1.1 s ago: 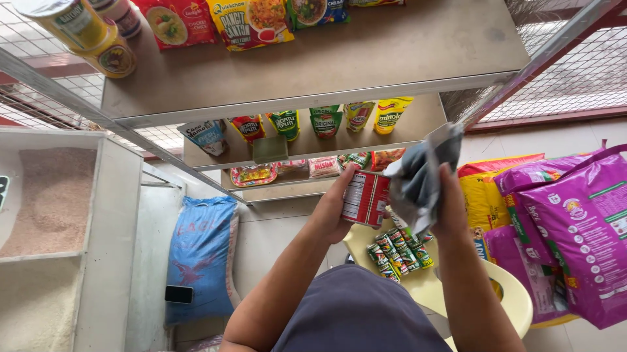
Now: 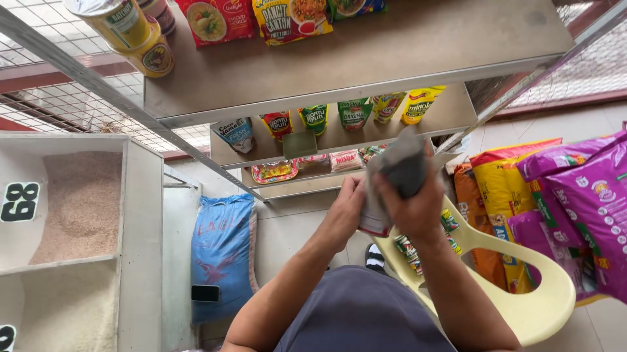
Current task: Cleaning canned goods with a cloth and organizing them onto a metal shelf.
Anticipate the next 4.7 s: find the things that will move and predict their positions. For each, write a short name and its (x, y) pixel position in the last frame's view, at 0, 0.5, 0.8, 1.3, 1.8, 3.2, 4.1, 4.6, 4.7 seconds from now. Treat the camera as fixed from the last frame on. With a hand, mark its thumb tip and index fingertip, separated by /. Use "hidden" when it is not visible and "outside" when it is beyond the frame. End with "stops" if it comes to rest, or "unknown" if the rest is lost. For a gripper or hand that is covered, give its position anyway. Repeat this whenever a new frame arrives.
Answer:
red pull-tab can: (373, 210) (364, 217) (352, 202) (351, 191) (346, 199) (332, 187) (330, 189) (333, 202) (332, 203)
gray cleaning cloth: (400, 171) (403, 179) (411, 188) (348, 198) (418, 175) (361, 220) (337, 213) (338, 203) (340, 204)
left hand: (364, 182)/(371, 182) (355, 187)/(370, 195) (343, 181)/(358, 180) (330, 170)/(363, 183) (358, 231)/(357, 178) (346, 210)/(334, 161) (341, 213)/(339, 168) (344, 213)/(343, 170) (345, 216)/(345, 173)
right hand: (376, 180)/(401, 156) (378, 183)/(409, 163) (420, 185)/(427, 161) (328, 208)/(363, 168) (433, 172)/(428, 156) (354, 237)/(358, 204) (327, 242)/(331, 207) (328, 223)/(332, 192) (330, 223)/(335, 195)

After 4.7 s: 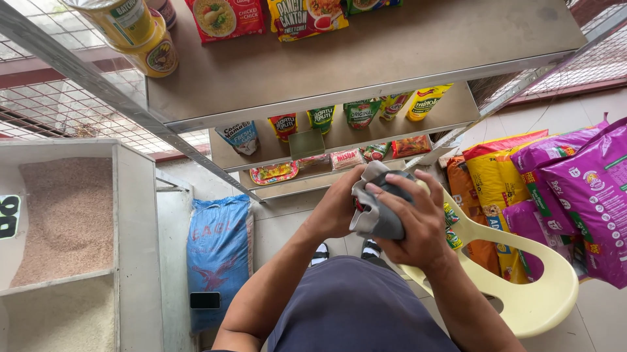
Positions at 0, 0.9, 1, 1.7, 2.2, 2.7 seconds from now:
red pull-tab can: (364, 202) (367, 199) (371, 195) (406, 162) (441, 152) (450, 146)
gray cleaning cloth: (381, 204) (424, 186) (442, 175) (456, 164) (461, 156) (472, 154)
left hand: (377, 215)/(377, 172) (381, 226)/(376, 173) (385, 223)/(378, 170) (403, 150)/(413, 138) (445, 136)/(436, 135) (452, 136)/(439, 133)
right hand: (370, 224)/(376, 195) (419, 193)/(426, 177) (432, 190)/(435, 175) (459, 176)/(463, 150) (462, 163)/(455, 146) (451, 176)/(468, 144)

